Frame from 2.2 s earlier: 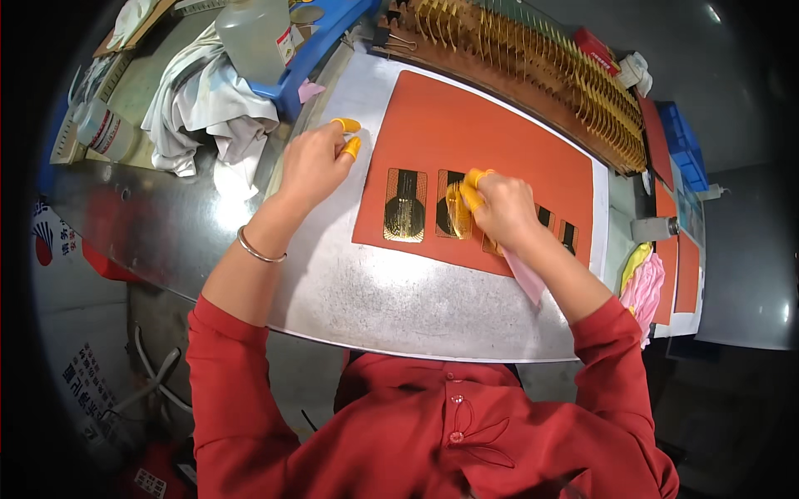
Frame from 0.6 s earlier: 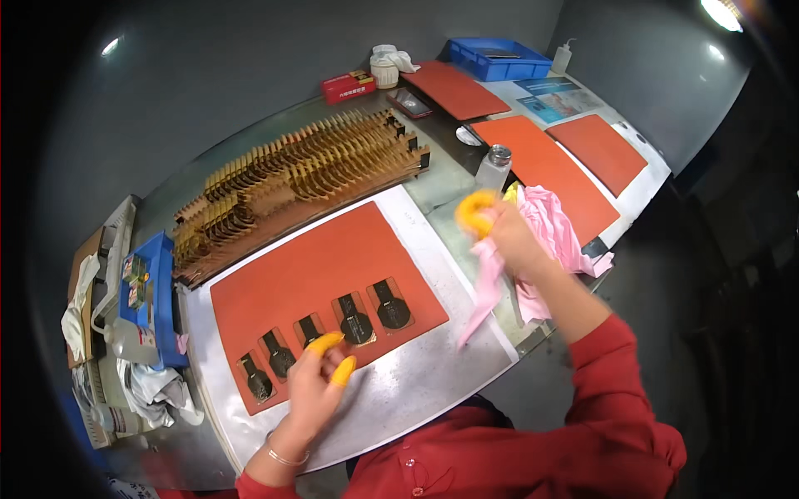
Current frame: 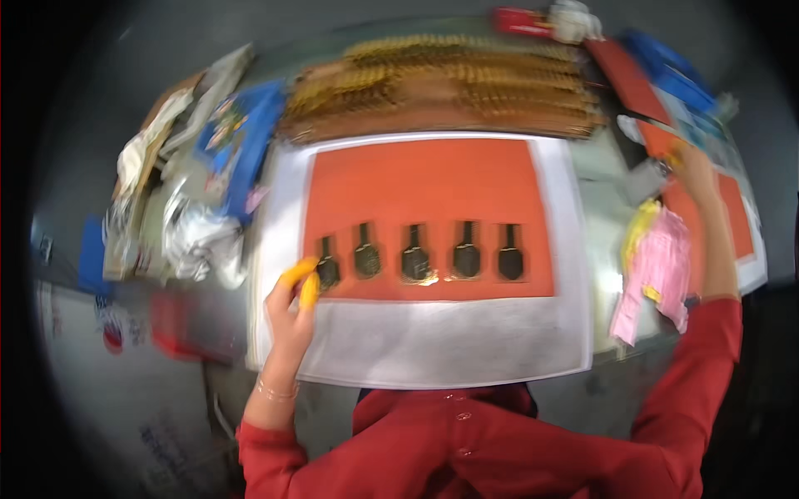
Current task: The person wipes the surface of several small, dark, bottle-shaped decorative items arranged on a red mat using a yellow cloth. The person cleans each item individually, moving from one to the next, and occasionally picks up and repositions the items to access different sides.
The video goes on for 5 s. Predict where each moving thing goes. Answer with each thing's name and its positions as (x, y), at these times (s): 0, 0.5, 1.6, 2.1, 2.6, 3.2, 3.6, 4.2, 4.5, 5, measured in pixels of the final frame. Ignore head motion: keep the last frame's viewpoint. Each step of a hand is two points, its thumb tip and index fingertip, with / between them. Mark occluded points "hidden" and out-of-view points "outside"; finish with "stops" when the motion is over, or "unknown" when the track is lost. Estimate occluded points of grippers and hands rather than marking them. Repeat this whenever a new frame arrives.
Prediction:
left hand: (310, 279)/(307, 265) (283, 209)/(281, 200) (299, 218)/(296, 208) stops
right hand: (670, 155)/(675, 155) (592, 171)/(592, 163) (383, 232)/(386, 223) (386, 238)/(386, 228) (384, 221)/(385, 214) (384, 234)/(386, 227) (386, 231)/(388, 224) (387, 221)/(392, 216) (385, 223)/(390, 216) (387, 252)/(387, 243)

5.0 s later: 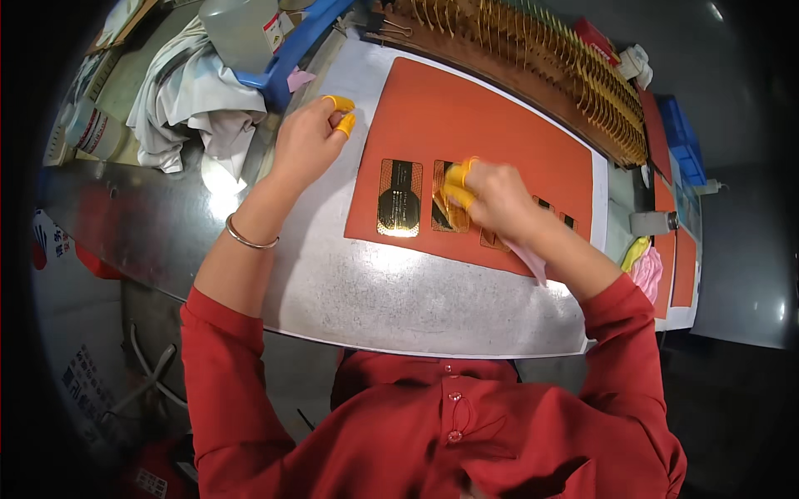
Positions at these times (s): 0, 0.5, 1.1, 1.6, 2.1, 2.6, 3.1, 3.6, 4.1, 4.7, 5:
small pink wiping cloth: (528, 259) (546, 267) (496, 249) (501, 251) (508, 253) (672, 251) (652, 246) (624, 240) (566, 282) (550, 291) (542, 295)
left hand: (347, 121)/(346, 112) (347, 119)/(348, 106) (352, 120)/(352, 108) (357, 120)/(355, 114) (350, 119)/(349, 106) (320, 113)/(322, 105) (313, 117)/(311, 108) (333, 121)/(334, 106) stops
right hand: (453, 200)/(454, 190) (460, 205)/(460, 198) (412, 186)/(411, 176) (406, 185)/(404, 175) (434, 291)/(432, 284) (676, 240)/(677, 237) (671, 213)/(672, 213) (606, 237)/(609, 225) (492, 236)/(498, 230) (495, 217)/(501, 213) (495, 228)/(500, 226)

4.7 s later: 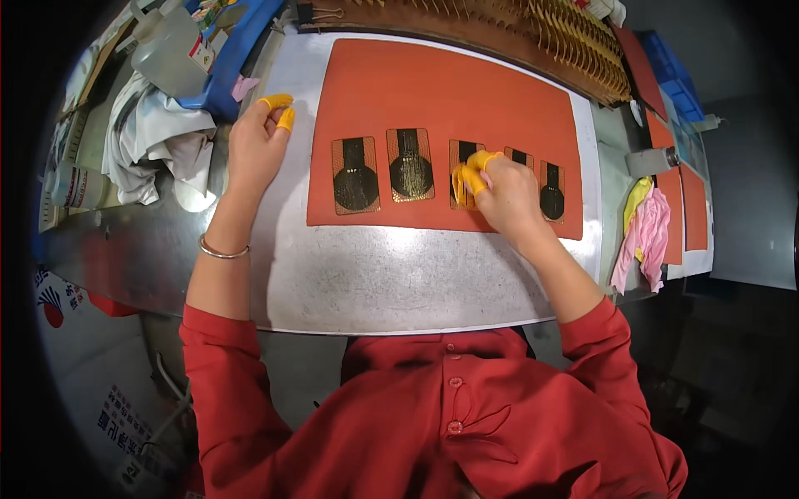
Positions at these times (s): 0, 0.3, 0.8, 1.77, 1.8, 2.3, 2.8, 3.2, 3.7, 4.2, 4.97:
small pink wiping cloth: (542, 249) (533, 254) (520, 263) (530, 269) (529, 261) (528, 262) (528, 263) (528, 264) (518, 251) (528, 258) (530, 250)
right hand: (469, 178)/(476, 174) (472, 190)/(476, 187) (474, 187)/(477, 181) (470, 176)/(477, 173) (471, 174)/(477, 169) (473, 187)/(477, 181) (475, 201)/(477, 194) (476, 179)/(480, 173) (472, 171)/(478, 165) (478, 174)/(482, 168) (479, 194)/(484, 189)

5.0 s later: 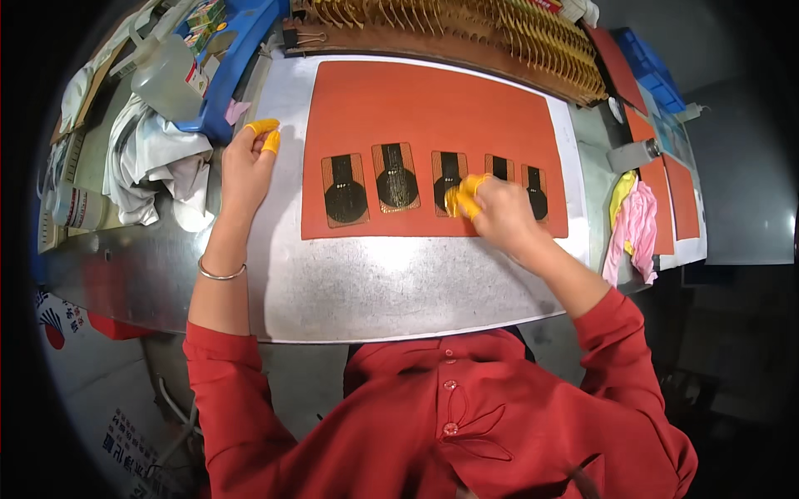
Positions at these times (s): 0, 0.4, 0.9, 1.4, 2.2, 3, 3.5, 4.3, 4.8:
small pink wiping cloth: (518, 251) (519, 246) (526, 259) (520, 241) (522, 232) (528, 242) (530, 239) (532, 235) (532, 222)
right hand: (464, 200)/(468, 195) (463, 172)/(465, 166) (461, 183)/(462, 175) (455, 168)/(457, 161) (456, 158)/(462, 155) (458, 161)/(463, 155) (462, 165)/(465, 161) (454, 169)/(456, 164) (451, 211)/(453, 204)

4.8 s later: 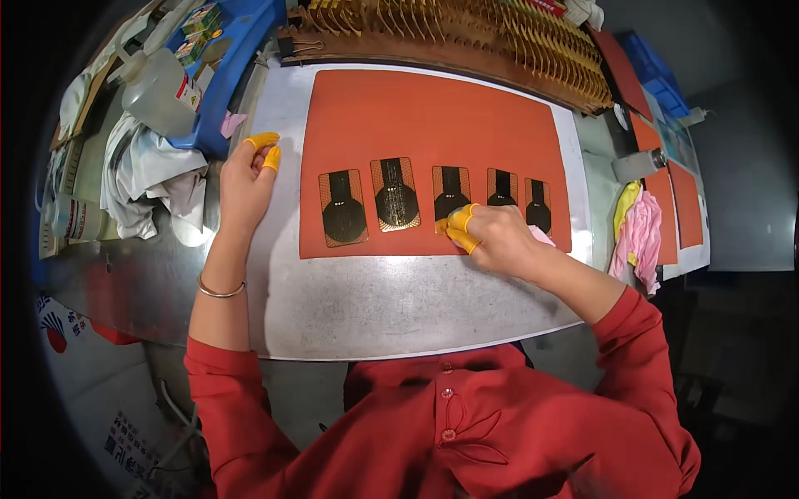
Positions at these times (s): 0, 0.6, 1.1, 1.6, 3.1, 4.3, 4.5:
small pink wiping cloth: (539, 236) (598, 247) hidden hidden (504, 238) (672, 196) (660, 205)
left hand: (273, 152)/(272, 140) (255, 149)/(255, 141) (255, 150)/(253, 144) (266, 151)/(263, 142) (255, 149)/(249, 136) (271, 143)/(270, 133) (264, 154)/(262, 143)
right hand: (457, 224)/(459, 216) (593, 197)/(594, 189) (657, 156)/(657, 151) (669, 154)/(671, 152) (491, 250)/(487, 243) (665, 157)/(666, 155) (663, 163)/(663, 159)

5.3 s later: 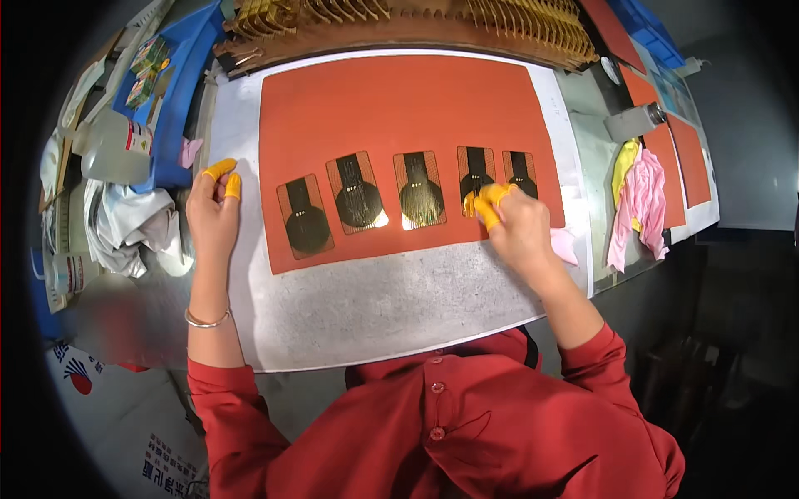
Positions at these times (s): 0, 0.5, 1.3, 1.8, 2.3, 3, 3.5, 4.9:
small pink wiping cloth: (563, 245) hidden hidden (533, 263) (535, 252) hidden hidden (541, 250)
right hand: (486, 209)/(486, 200) (483, 185)/(486, 182) (482, 191)/(485, 187) (484, 180)/(487, 177) (485, 175)/(486, 171) (485, 185)/(488, 180) (488, 210)/(489, 201) (487, 169)/(491, 164)

